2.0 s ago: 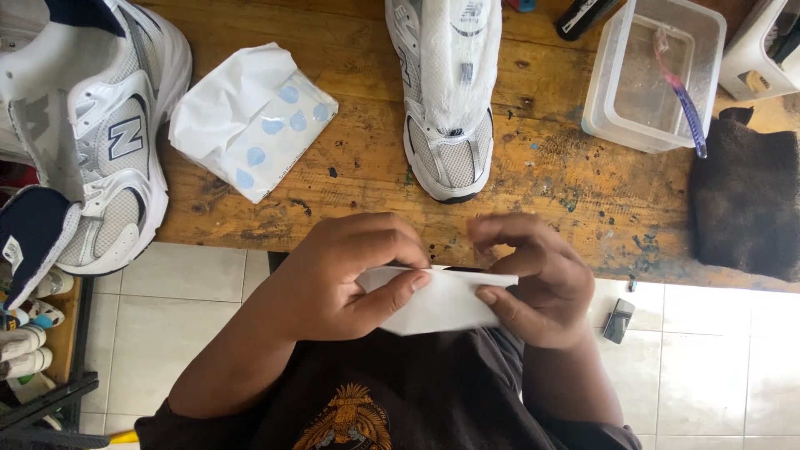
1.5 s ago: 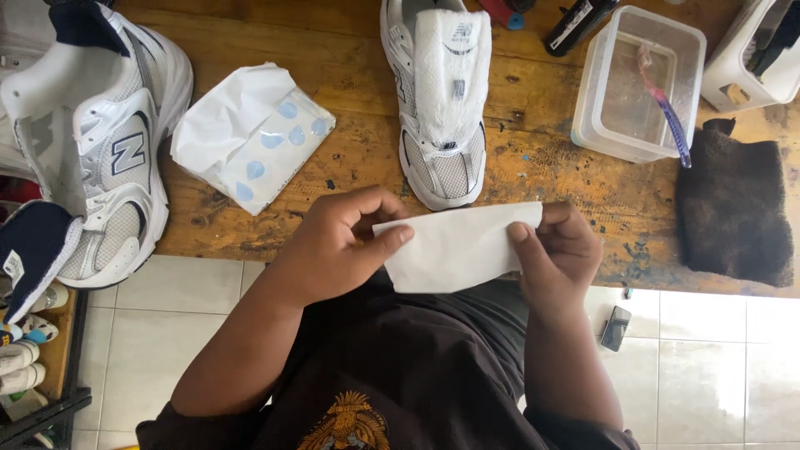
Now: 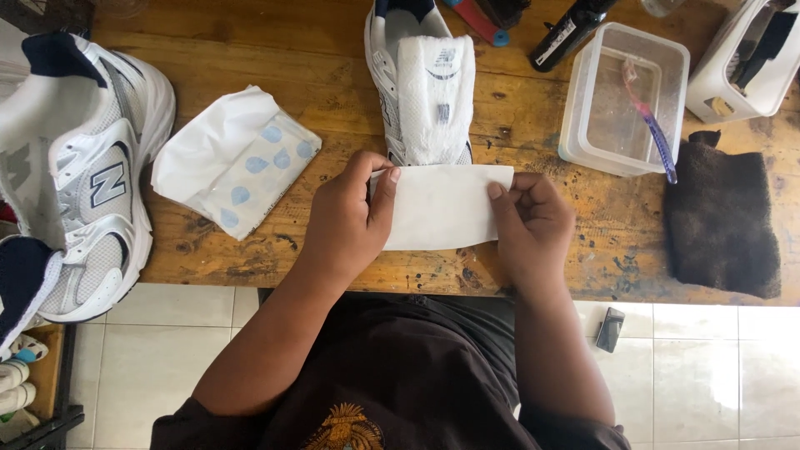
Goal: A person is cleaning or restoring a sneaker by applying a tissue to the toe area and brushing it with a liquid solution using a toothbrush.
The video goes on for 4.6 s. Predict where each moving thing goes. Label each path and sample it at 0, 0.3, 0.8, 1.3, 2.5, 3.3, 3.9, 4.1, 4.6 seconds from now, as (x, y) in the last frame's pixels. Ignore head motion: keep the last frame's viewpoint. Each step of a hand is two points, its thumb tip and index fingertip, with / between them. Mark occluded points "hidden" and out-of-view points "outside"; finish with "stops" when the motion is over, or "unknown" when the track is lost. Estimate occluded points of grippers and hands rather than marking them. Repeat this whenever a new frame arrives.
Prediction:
white tissue sheet: (442, 207) (440, 208) (442, 206) (437, 208) (430, 209) stops
left hand: (388, 173)/(389, 175) (388, 171)/(389, 175) (386, 172)/(389, 176) (387, 172)/(391, 178) (384, 169)/(387, 179) (385, 168)/(378, 174) (382, 175)/(372, 157) (381, 205)/(377, 157) (409, 230)/(392, 163)
right hand: (503, 187)/(505, 187) (500, 187)/(503, 183) (505, 185)/(517, 167) (463, 217)/(482, 190) (444, 223)/(462, 183) stops

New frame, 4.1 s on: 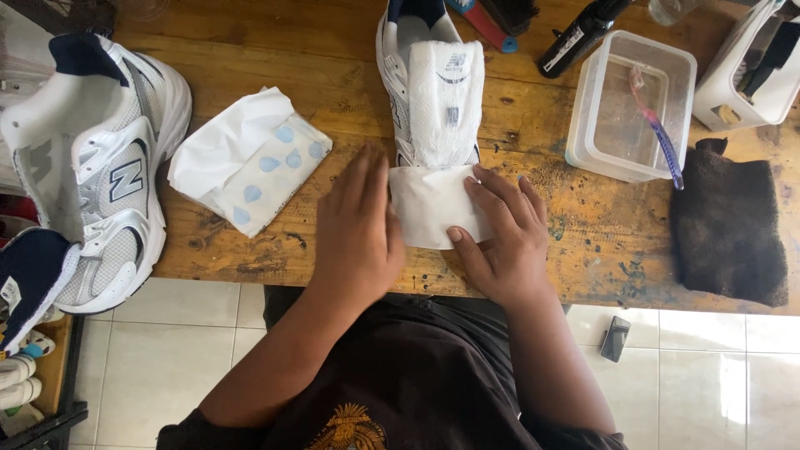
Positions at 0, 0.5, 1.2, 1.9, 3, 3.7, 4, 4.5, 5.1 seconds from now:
left hand: (390, 207)/(387, 159) (416, 232)/(401, 166) (411, 241)/(396, 168) (416, 244)/(399, 171) (420, 246)/(402, 167) (414, 249)/(393, 169) (412, 247)/(390, 169) (413, 246)/(396, 175) (413, 244)/(398, 176)
right hand: (451, 226)/(468, 181) (451, 229)/(467, 185) (452, 227)/(466, 183) (450, 227)/(463, 185) (452, 227)/(465, 183) (452, 226)/(465, 184) (454, 226)/(464, 183) (455, 228)/(466, 183) (518, 213)/(532, 179)

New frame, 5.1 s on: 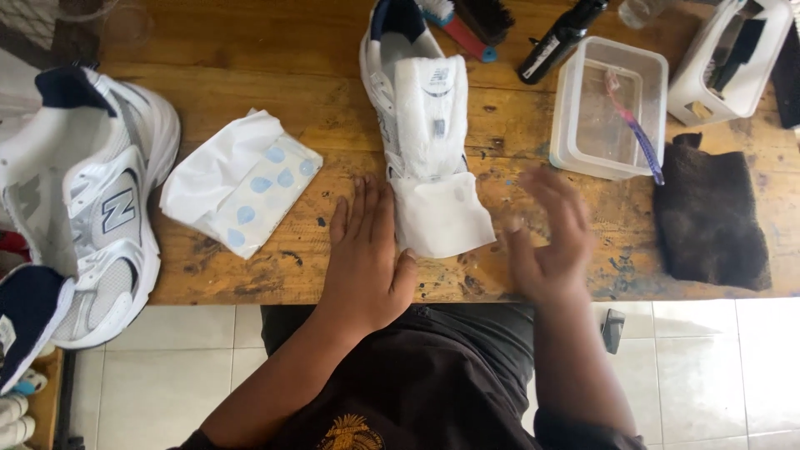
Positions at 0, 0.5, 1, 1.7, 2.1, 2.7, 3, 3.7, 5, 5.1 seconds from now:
pink and purple toothbrush: (634, 125) (631, 120) (649, 118) (662, 119) (598, 175) (484, 222) (490, 227) (501, 231) (497, 219) (494, 213)
right hand: (510, 216)/(520, 183) (631, 135)/(645, 126) (672, 134)/(666, 127) (679, 154)/(665, 143) (621, 205)/(611, 200) (505, 237)/(500, 229) (514, 239)/(505, 228) (533, 239)/(524, 232) (524, 231)/(529, 223) (518, 224)/(526, 215)

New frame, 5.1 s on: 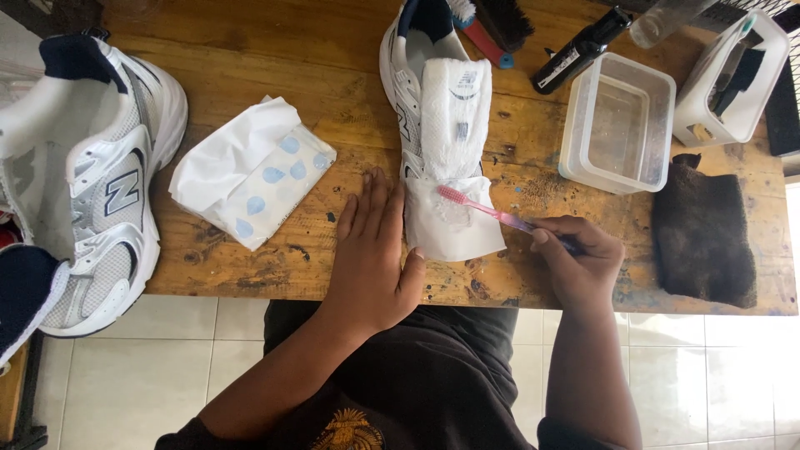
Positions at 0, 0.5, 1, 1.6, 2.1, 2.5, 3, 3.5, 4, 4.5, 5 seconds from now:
pink and purple toothbrush: (508, 219) (509, 220) (499, 211) (502, 214) (491, 225) (492, 230) (476, 236) (471, 241) (461, 250) (459, 247) (492, 231)
left hand: (418, 254)/(403, 185) (416, 258)/(403, 186) (418, 258)/(403, 189) (418, 258)/(402, 188) (405, 255)/(383, 183) (378, 240)/(368, 181) stops
right hand: (531, 231)/(538, 223) (537, 231)/(544, 221) (528, 226)/(536, 221) (532, 227)/(537, 224) (524, 241)/(533, 237) (515, 252)/(523, 250) (494, 252)/(499, 254) (488, 261)/(490, 258) (477, 274)/(479, 269) (467, 270)/(473, 261) (536, 265)/(534, 256)

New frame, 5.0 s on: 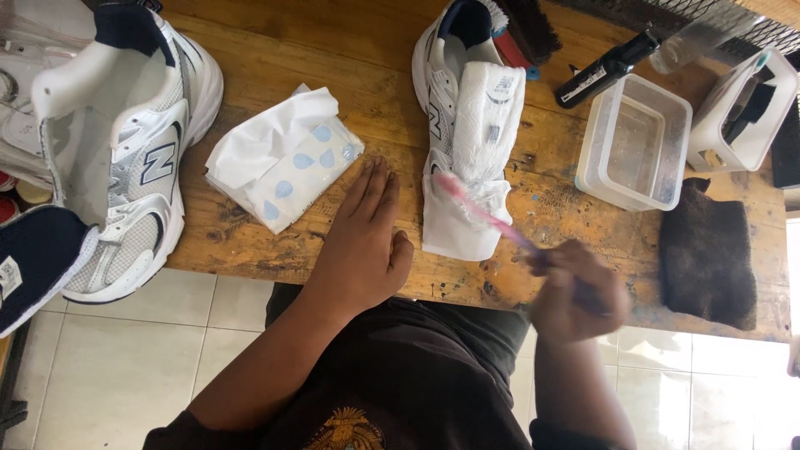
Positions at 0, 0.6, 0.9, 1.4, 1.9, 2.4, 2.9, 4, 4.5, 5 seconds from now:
pink and purple toothbrush: (512, 234) (665, 201) (659, 198) (663, 207) (521, 227) (509, 213) (481, 210) (487, 231) (492, 236) (504, 239)
left hand: (402, 234)/(398, 178) (402, 233)/(402, 176) (402, 232)/(400, 174) (401, 232)/(396, 175) (393, 234)/(384, 172) stops
right hand: (554, 270)/(552, 262) (689, 221)/(685, 217) (674, 202)/(670, 204) (707, 248)/(693, 237) (543, 239)/(544, 242) (531, 218)/(529, 219) (491, 208)/(487, 212) (501, 228)/(495, 240) (505, 230)/(503, 248) (526, 229)/(519, 248)

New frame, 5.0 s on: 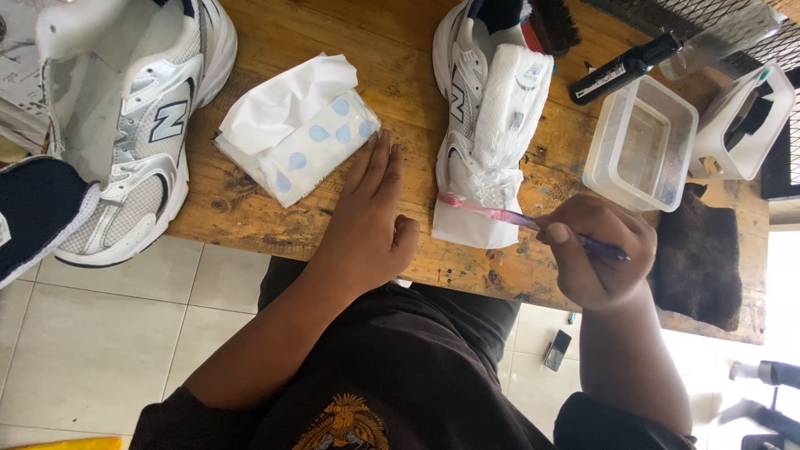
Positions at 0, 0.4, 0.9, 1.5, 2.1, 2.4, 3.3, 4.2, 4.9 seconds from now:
pink and purple toothbrush: (528, 222) (529, 222) (526, 235) (527, 244) (530, 252) (533, 260) (510, 278) (512, 289) (498, 281)
right hand: (552, 213)/(541, 232) (554, 217)/(547, 233) (544, 234)/(551, 248) (544, 237)/(536, 260) (553, 252)/(552, 264) (553, 258)/(546, 266) (527, 304)/(524, 297) (523, 323)/(528, 311) (508, 314)/(513, 303)

